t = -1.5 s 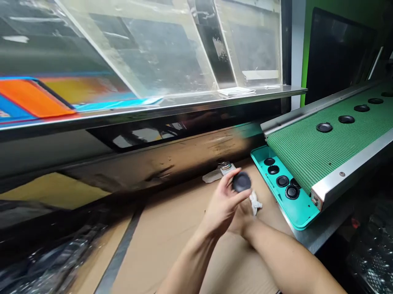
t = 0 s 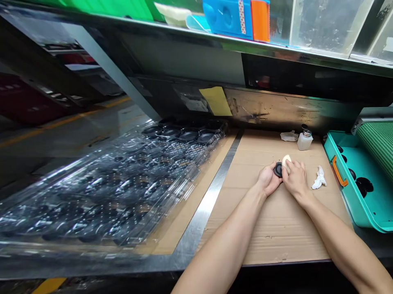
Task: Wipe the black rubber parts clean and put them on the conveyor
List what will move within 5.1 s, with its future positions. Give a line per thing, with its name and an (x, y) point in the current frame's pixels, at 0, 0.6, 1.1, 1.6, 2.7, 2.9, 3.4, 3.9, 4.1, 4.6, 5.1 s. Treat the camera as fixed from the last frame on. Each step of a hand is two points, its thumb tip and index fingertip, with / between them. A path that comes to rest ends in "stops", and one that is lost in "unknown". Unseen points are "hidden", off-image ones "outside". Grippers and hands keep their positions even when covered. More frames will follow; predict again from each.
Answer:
black round rubber part: (279, 170) (277, 171) (283, 175) (281, 174) (274, 162) (277, 168) (280, 172) (290, 175) (291, 174) (284, 172) (286, 174)
cream half-round sponge: (286, 161) (284, 176) (291, 170) (289, 166) (297, 168) (301, 164) (296, 182) (296, 182) (296, 182) (296, 182) hidden
crumpled white cloth: (319, 178) (319, 178) (319, 178) (319, 178) (319, 178) (319, 178) (319, 187) (309, 132) (309, 128) (307, 131) (290, 170)
left hand: (276, 163)/(283, 163) (275, 162)/(283, 162) (278, 164)/(285, 165) (277, 164)/(284, 165) (264, 155)/(283, 155) (268, 156)/(286, 162) (276, 155)/(282, 164) (285, 159)/(293, 165) (285, 158)/(294, 165) (282, 162)/(290, 163) (282, 161)/(292, 173)
right hand: (280, 174)/(278, 168) (283, 175)/(282, 170) (289, 169)/(287, 165) (283, 170)/(285, 161) (295, 165)/(296, 162) (299, 161)/(300, 157) (317, 170)/(319, 170) (312, 132)/(309, 134) (313, 131)/(310, 132) (312, 131)/(310, 132) (292, 170)/(290, 173)

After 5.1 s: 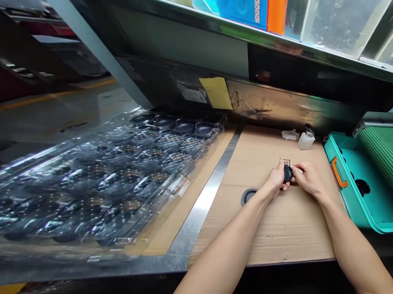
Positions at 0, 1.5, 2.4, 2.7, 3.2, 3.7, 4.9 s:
black round rubber part: (287, 173) (292, 182) (283, 169) (285, 164) (276, 161) (256, 143) (256, 143)
cream half-round sponge: hidden hidden hidden (304, 173) (312, 172) (307, 175) (308, 173)
crumpled white cloth: (293, 169) hidden (297, 179) (324, 178) stops
left hand: (284, 160)/(293, 172) (293, 167)/(294, 183) (280, 160)/(289, 162) (294, 171)/(281, 148) (275, 151)/(275, 159) (266, 176)/(261, 161) (255, 184)/(256, 161)
right hand: (293, 170)/(291, 172) (296, 176)/(295, 179) (300, 179)/(302, 174) (297, 175)/(298, 172) (302, 171)/(305, 172) (295, 175)/(298, 172) (295, 173)/(297, 170)

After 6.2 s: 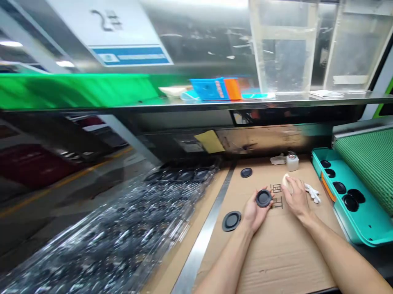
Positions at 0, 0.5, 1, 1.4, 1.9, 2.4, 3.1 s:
cream half-round sponge: (286, 180) (270, 183) (271, 188) (278, 188) (271, 200) (266, 201) (282, 185)
left hand: (257, 188)/(265, 186) (262, 185)/(270, 181) (262, 185)/(271, 179) (259, 186)/(269, 181) (265, 185)/(273, 184) (263, 184)/(273, 184) (261, 185)/(270, 184)
right hand: (283, 186)/(284, 178) (267, 194)/(266, 186) (268, 197)/(266, 189) (276, 193)/(278, 181) (268, 195)/(270, 194) (269, 194)/(268, 189) (282, 183)/(284, 179)

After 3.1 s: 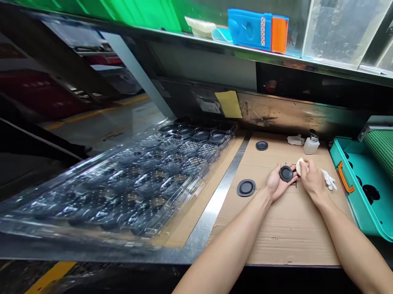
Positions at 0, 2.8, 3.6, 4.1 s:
black round rubber part: (286, 173) (292, 182) (280, 167) (282, 171)
left hand: (281, 161)/(291, 163) (290, 167)/(298, 181) (271, 156)/(289, 159) (277, 160)/(288, 163)

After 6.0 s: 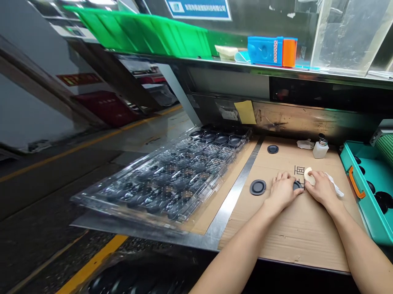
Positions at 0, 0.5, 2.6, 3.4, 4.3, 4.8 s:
black round rubber part: (297, 186) (273, 198) (259, 180) stops
black round rubber part: hidden hidden (367, 160) (294, 171) stops
cream half-round sponge: (309, 175) (308, 176) hidden (299, 169) (297, 168) (309, 172)
left hand: (303, 190)/(298, 183) (277, 207)/(282, 192) (375, 159)/(368, 152) (294, 165)/(302, 165) (291, 165)/(301, 165) (288, 163)/(297, 165)
right hand: (308, 181)/(309, 175) (308, 182)/(308, 177) (303, 181)/(304, 174) (297, 178)/(295, 170) (295, 179)/(291, 171) (304, 176)/(311, 163)

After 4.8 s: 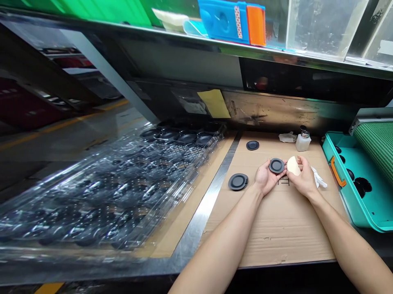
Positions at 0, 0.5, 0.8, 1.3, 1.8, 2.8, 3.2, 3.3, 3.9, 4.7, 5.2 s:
black round rubber part: (276, 166) (280, 168) (282, 168) (279, 171) (277, 172) (277, 169) (286, 178) stops
cream half-round sponge: (293, 167) (283, 171) (289, 169) (282, 166) (280, 170) (294, 173) (288, 167) stops
left hand: (270, 159)/(280, 160) (276, 160)/(286, 160) (278, 160)/(286, 162) (277, 160)/(285, 162) (276, 161)/(284, 162) (269, 157)/(285, 166) (284, 161)/(292, 179) (286, 161)/(292, 181) (290, 166)/(293, 183) stops
right hand: (288, 171)/(295, 157) (282, 171)/(282, 165) (286, 170)/(286, 164) (285, 166)/(288, 157) (285, 168)/(286, 159) (298, 164)/(297, 166) (290, 172)/(288, 173) (291, 173)/(289, 174) (293, 175)/(292, 178) stops

